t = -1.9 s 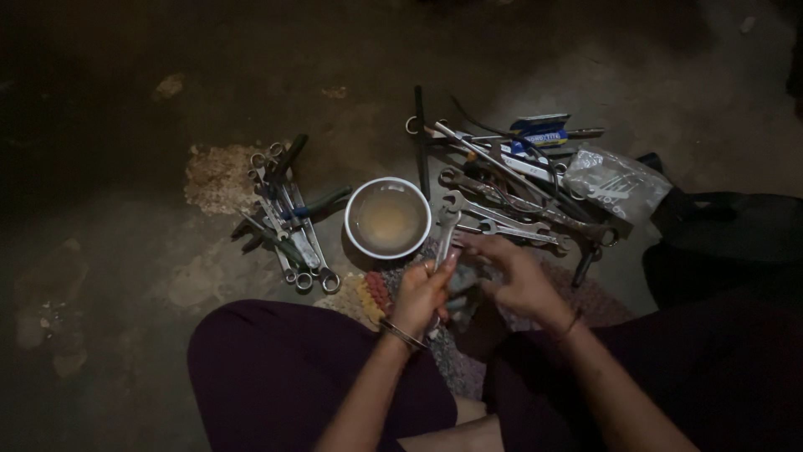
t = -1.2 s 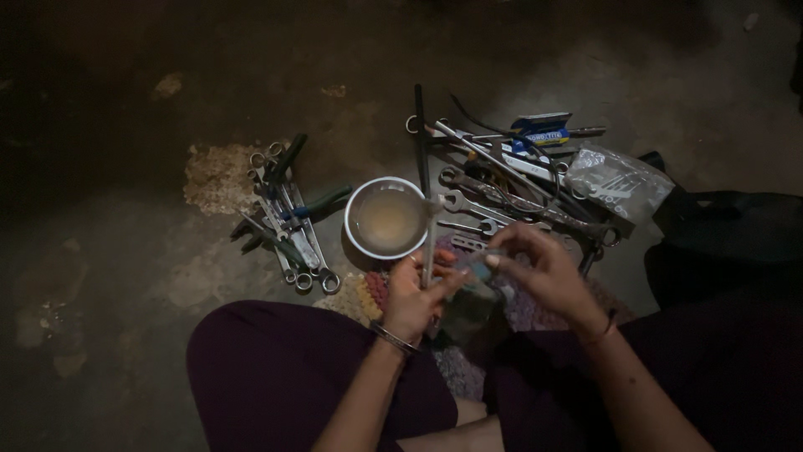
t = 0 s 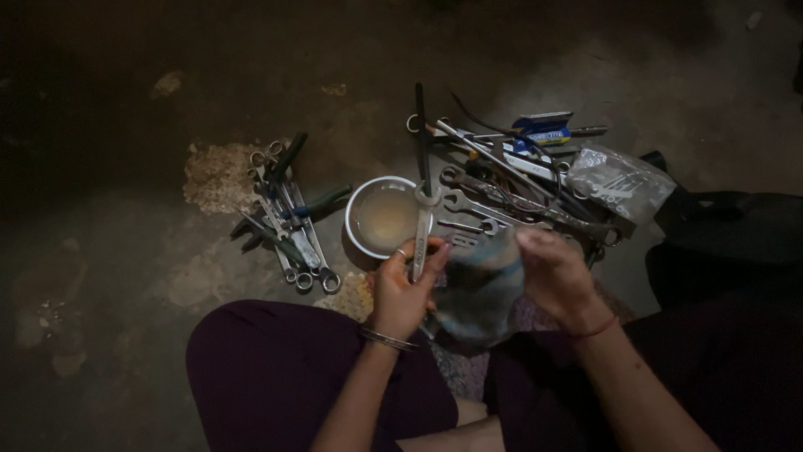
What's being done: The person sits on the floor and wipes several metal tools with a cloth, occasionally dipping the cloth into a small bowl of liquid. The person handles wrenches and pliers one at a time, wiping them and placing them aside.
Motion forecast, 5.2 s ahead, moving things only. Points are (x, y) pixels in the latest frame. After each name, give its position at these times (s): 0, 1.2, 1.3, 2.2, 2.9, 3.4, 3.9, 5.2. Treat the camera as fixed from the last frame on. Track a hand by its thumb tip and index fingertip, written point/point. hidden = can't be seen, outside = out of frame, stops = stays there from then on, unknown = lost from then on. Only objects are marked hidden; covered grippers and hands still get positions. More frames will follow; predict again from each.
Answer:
silver open-ended wrench: (420, 254) (475, 282) (476, 283) (490, 284) (480, 280) (463, 275) (464, 287) (450, 272)
blue striped cloth: (479, 289) (471, 268) (472, 268) (480, 276) (488, 272) (498, 267) (484, 274) (487, 265)
left hand: (443, 255)/(442, 251) (485, 279)/(481, 290) (486, 283)/(478, 292) (495, 292)/(481, 296) (483, 287)/(472, 297) (466, 280)/(461, 283) (467, 292)/(459, 292) (455, 265)/(458, 298)
right hand: (527, 240)/(514, 255) (500, 257)/(493, 238) (501, 258)/(496, 243) (522, 244)/(510, 246) (521, 251)/(511, 252) (528, 226)/(517, 217) (501, 267)/(499, 260) (506, 239)/(504, 220)

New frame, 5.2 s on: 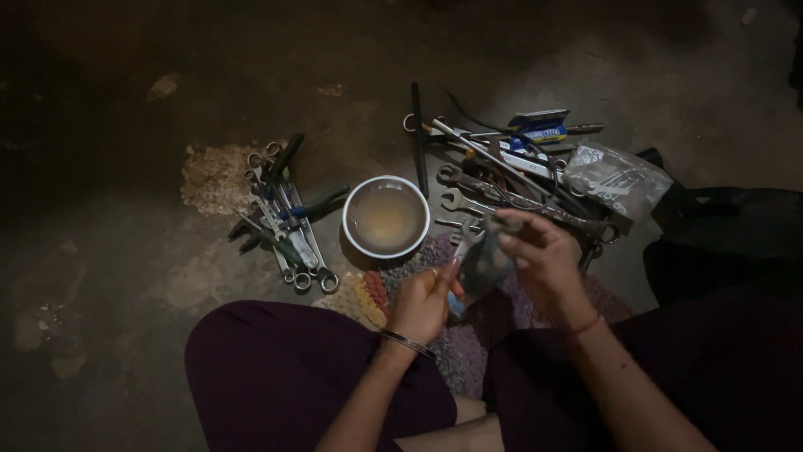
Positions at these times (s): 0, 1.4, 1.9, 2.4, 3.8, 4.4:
silver open-ended wrench: (448, 271) (465, 270) (473, 277) (477, 274) (492, 279) (493, 281)
left hand: (452, 264)/(455, 297) (453, 263)/(451, 261) (470, 266)/(455, 254) (470, 269)/(428, 234) (487, 308)/(491, 304) (485, 307)/(491, 303)
right hand: (503, 237)/(501, 219) (488, 251)/(480, 249) (500, 239)/(494, 243) (488, 250)/(470, 256) (506, 237)/(499, 252) (512, 231)/(506, 240)

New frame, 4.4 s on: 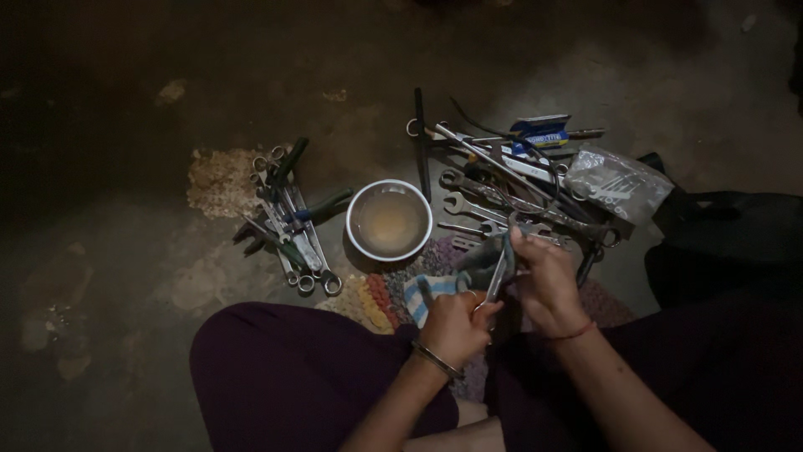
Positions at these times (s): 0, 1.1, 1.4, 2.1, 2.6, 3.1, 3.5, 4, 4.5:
silver open-ended wrench: (497, 280) (489, 264) (492, 278) (474, 267) (456, 281) (446, 275) (457, 268) (444, 277) (450, 276)
blue striped cloth: (477, 267) (462, 276) (475, 269) (455, 299) (454, 301) (448, 300) (470, 292) (475, 288) (485, 284)
left hand: (489, 306)/(494, 302) (479, 310)/(475, 299) (489, 306)/(480, 307) (435, 253)/(433, 238) (448, 267)/(449, 261) (396, 241)/(392, 234) (466, 268)/(452, 251) (456, 272)/(430, 289) (465, 267)/(441, 281)
right hand: (516, 231)/(510, 239) (474, 267)/(465, 270) (506, 234)/(497, 244) (471, 275)/(471, 289) (446, 296)/(448, 289) (466, 292)/(460, 293) (479, 273)/(486, 278) (486, 260)/(481, 267) (505, 236)/(494, 249)

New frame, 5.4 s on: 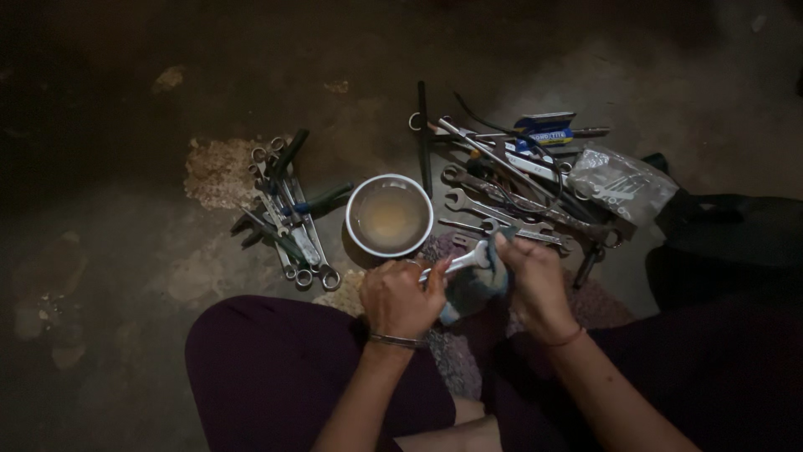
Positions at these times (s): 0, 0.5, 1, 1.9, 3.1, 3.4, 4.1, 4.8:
silver open-ended wrench: (440, 270) (451, 267) (450, 265) (466, 277) (447, 265) (454, 267) (447, 262) (466, 268)
blue striped cloth: (477, 284) (475, 281) (478, 279) (483, 286) (471, 282) (476, 283) (487, 271) (487, 271)
left hand: (446, 265)/(425, 283) (451, 258)/(440, 273) (445, 257)/(437, 279) (458, 270)/(450, 295) (446, 260)/(435, 280) (457, 256)/(448, 269) (446, 263)/(439, 271) (460, 273)/(456, 275)
right hand: (500, 238)/(489, 248) (485, 252)/(476, 254) (510, 238)/(496, 238) (512, 248)/(502, 238) (482, 260)/(483, 239) (496, 253)/(499, 241) (525, 237)/(521, 216) (521, 242)/(511, 217)

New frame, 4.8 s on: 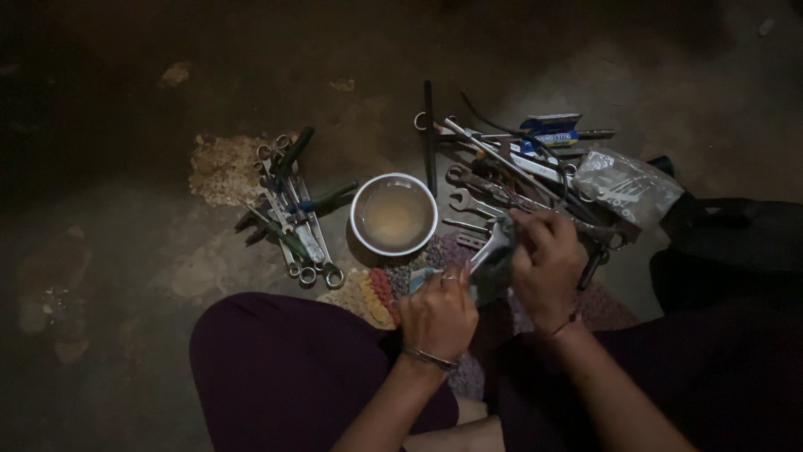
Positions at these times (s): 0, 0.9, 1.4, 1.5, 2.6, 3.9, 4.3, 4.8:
silver open-ended wrench: (469, 267) (449, 258) (452, 262) (444, 258) (454, 264) (460, 259) stops
blue striped cloth: (489, 270) (486, 269) (453, 267) (439, 271) (462, 282) (476, 268) stops
left hand: (463, 272)/(459, 274) (430, 255)/(432, 256) (436, 256)/(425, 241) (429, 254)/(420, 241) (444, 259)/(455, 261) (443, 256)/(445, 297) (432, 257)/(444, 299) (433, 250)/(435, 230)
right hand: (524, 241)/(515, 216) (439, 297)/(437, 266) (454, 282)/(443, 246) (432, 306)/(427, 273) (471, 288)/(457, 255) (495, 252)/(489, 221) (489, 253)/(485, 227) (494, 252)/(476, 218)

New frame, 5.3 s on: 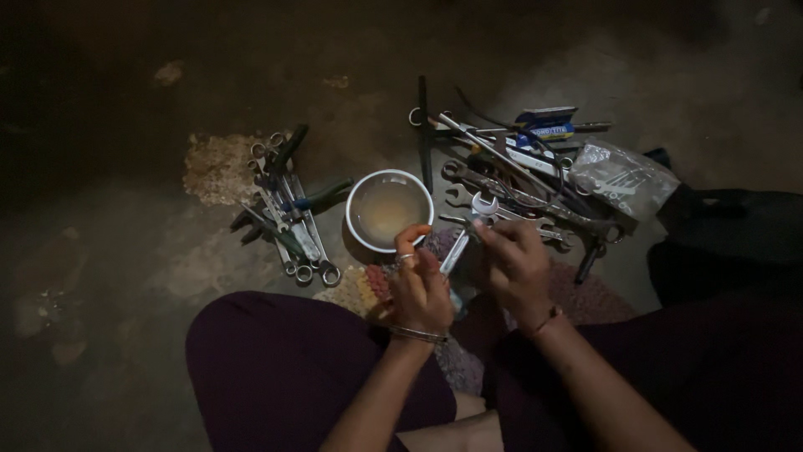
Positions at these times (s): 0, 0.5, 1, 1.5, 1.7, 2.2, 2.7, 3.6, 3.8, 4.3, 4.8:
silver open-ended wrench: (454, 254) (459, 250) (485, 254) (489, 262) (491, 264) (491, 257) (494, 258) (442, 267) (450, 264) (467, 273) (449, 258)
blue striped cloth: (469, 266) (475, 263) (476, 254) (479, 256) (479, 251) (484, 255) (487, 265) (440, 292) (441, 293) (461, 293) (449, 290)
left hand: (422, 249)/(428, 228) (436, 238)/(446, 228) (467, 249)/(463, 231) (471, 262)/(465, 236) (478, 263)/(470, 233) (469, 254)/(459, 226) (436, 232)/(421, 211) (438, 205)/(441, 185) (429, 213)/(425, 210) (461, 220)/(460, 218) (416, 212)/(425, 211)
right hand: (489, 252)/(478, 223) (495, 246)/(485, 233) (515, 235)/(513, 230) (513, 237)/(520, 225) (517, 236)/(516, 233) (513, 236)/(517, 230) (518, 241)/(523, 233) (446, 307)/(439, 297) (466, 291)/(458, 285) (468, 269)/(460, 260) (470, 277)/(462, 278)

